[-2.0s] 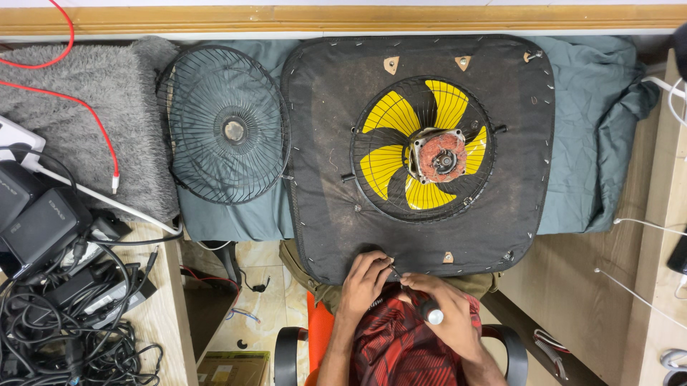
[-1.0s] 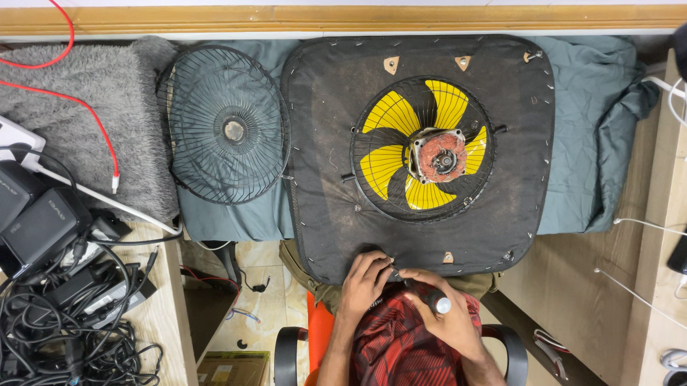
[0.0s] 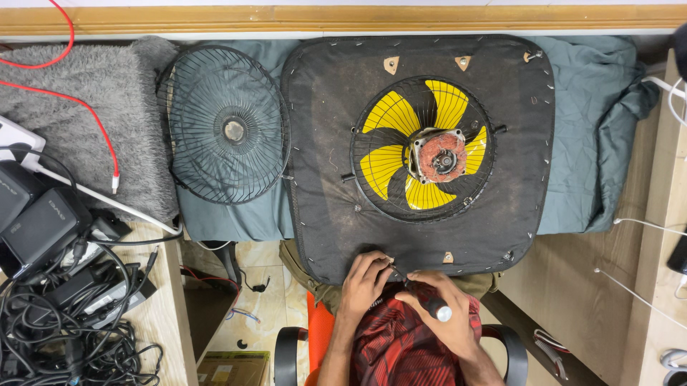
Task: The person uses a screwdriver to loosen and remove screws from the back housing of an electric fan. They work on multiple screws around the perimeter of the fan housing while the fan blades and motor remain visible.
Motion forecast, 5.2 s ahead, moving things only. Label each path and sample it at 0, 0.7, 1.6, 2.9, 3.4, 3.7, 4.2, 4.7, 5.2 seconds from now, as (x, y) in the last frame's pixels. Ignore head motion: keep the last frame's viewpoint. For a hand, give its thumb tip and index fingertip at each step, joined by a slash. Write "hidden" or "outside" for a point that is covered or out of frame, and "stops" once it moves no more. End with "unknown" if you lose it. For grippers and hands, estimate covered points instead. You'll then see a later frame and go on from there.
screwdriver with black and red handle: (424, 295) (422, 300) (419, 300) (428, 303) (415, 310) (431, 293) (410, 302) (414, 318) (413, 310)
right hand: (403, 299)/(414, 278) (411, 305)/(413, 283) (401, 304)/(411, 285) (409, 291)/(412, 300) (390, 320)/(416, 311) (407, 282)/(414, 290) (395, 305)/(405, 288) (389, 335)/(402, 317) (385, 316)/(403, 308)

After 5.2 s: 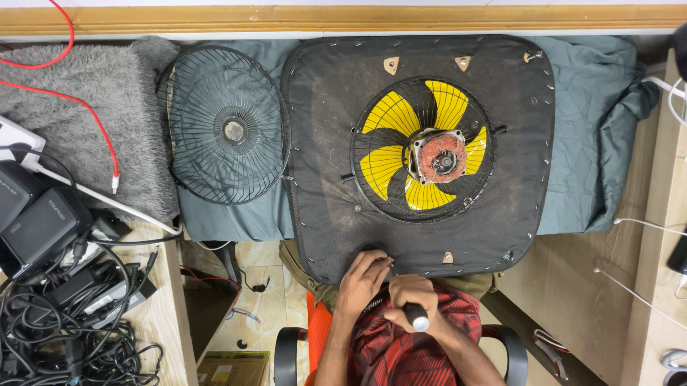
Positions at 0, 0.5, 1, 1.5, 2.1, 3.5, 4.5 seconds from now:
screwdriver with black and red handle: (413, 310) (409, 296) (406, 298) (410, 303) (417, 297) (421, 303) (418, 294)
right hand: (386, 316)/(404, 308) (411, 303)/(400, 284) (386, 296)/(401, 280) (392, 306)/(405, 287) (400, 306)/(407, 285) (404, 304)/(406, 284) (400, 302)/(406, 279)

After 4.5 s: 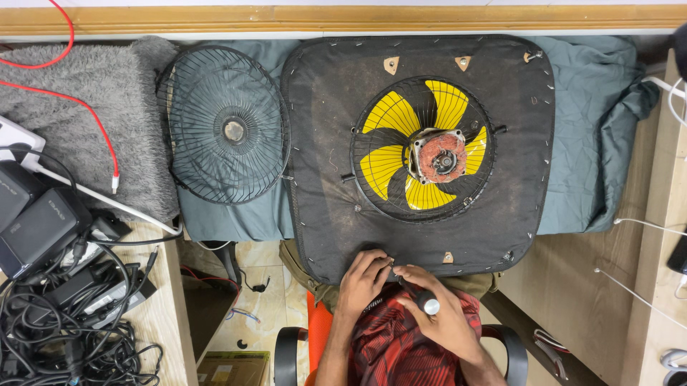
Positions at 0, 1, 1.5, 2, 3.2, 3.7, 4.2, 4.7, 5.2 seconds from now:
screwdriver with black and red handle: (418, 293) (426, 287) (417, 296) (411, 302) (527, 291) (500, 300) (497, 294) stops
left hand: (389, 267)/(388, 259) (388, 267)/(386, 259) (388, 267)/(387, 258) (388, 268)/(387, 262) (448, 263)/(450, 256) stops
right hand: (400, 301)/(406, 278) (404, 295)/(418, 272) (401, 300)/(407, 281) (393, 308)/(406, 288) (533, 290)/(517, 295) (486, 309)/(478, 297) (477, 290)/(478, 289) (473, 288)/(499, 279) (469, 288)/(491, 274)

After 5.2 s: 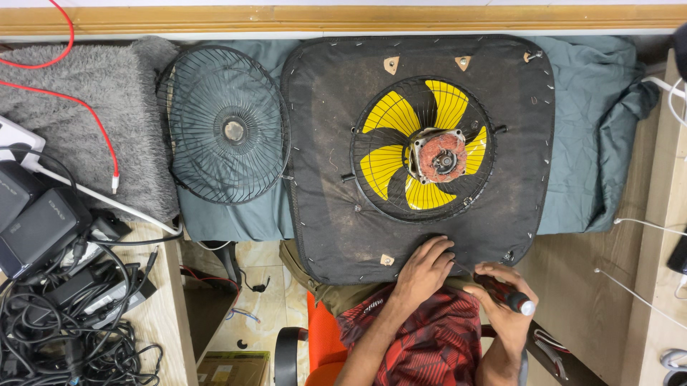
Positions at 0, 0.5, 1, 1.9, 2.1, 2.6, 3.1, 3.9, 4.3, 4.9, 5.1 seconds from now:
screwdriver with black and red handle: (498, 289) (568, 286) (580, 287) (574, 286) (567, 289) (563, 287) (558, 286) (570, 286) (571, 286) (567, 280) (562, 285)
left hand: (451, 264)/(450, 255) (465, 266)/(470, 248) (507, 263)/(512, 251) (502, 265)/(507, 257) stops
right hand: (468, 287)/(490, 274) (539, 277)/(558, 274) (561, 277)/(574, 279) (559, 287)/(575, 282) (548, 287)/(568, 284) (544, 285)/(566, 279) (537, 282)/(560, 277) (547, 278)/(574, 277) (547, 279)/(574, 277) (539, 278)/(562, 273) (537, 278)/(558, 274)

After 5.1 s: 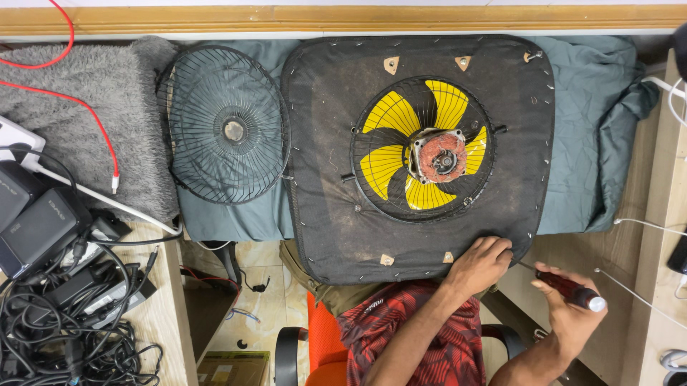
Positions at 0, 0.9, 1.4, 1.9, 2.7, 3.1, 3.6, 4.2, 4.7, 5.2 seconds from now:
screwdriver with black and red handle: (561, 285) (589, 219) (560, 180) (571, 180) (558, 180) (568, 163) (582, 171) (467, 264) (483, 250) (527, 220)
small dark metal screw: hidden hidden hidden hidden hidden hidden (561, 159) (432, 262) (405, 240) (365, 196)
left hand: (504, 262)/(504, 258) (503, 263)/(505, 256) (502, 263)/(505, 256) (501, 264)/(505, 256) (501, 265)/(505, 256) (498, 265)/(505, 257) (485, 267)/(486, 257) (433, 262)/(439, 245) (401, 245)/(405, 229) (370, 202)/(367, 195)
right hand: (536, 279)/(557, 274) (572, 208)/(574, 206) (548, 186)/(550, 161) (552, 179)/(555, 171) (546, 187)/(549, 158) (551, 164)/(564, 148) (561, 168)/(575, 163) (464, 269)/(459, 249) (473, 254)/(476, 235) (504, 217)/(525, 205)

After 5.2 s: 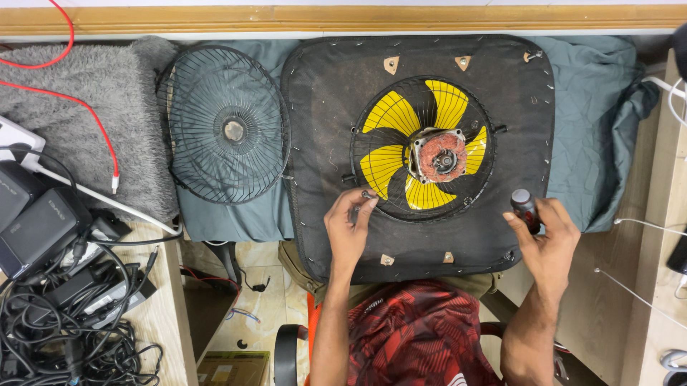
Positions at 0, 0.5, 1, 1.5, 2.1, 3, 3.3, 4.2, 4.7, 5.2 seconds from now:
screwdriver with black and red handle: (529, 218) (591, 159) (513, 93) (460, 43) (454, 37) (450, 28) (436, 24) (443, 18) (433, 28) (430, 14)
small dark metal screw: (367, 194) (378, 110) (395, 55) stops
left hand: (372, 199)/(369, 193) (381, 113)/(377, 106) (395, 57)/(392, 53) (396, 60)/(392, 54) (395, 61)/(391, 55) (402, 63)/(392, 55) (396, 61)/(392, 55) (395, 60)/(393, 50) stops
right hand: (506, 215)/(526, 203) (553, 156)/(577, 153) (496, 100)/(515, 82) (450, 52)/(456, 33) (438, 44)/(446, 28) (423, 36)/(440, 21) (423, 42)/(436, 16) (421, 34)/(439, 15) (411, 40)/(429, 13) (420, 29)/(430, 11)

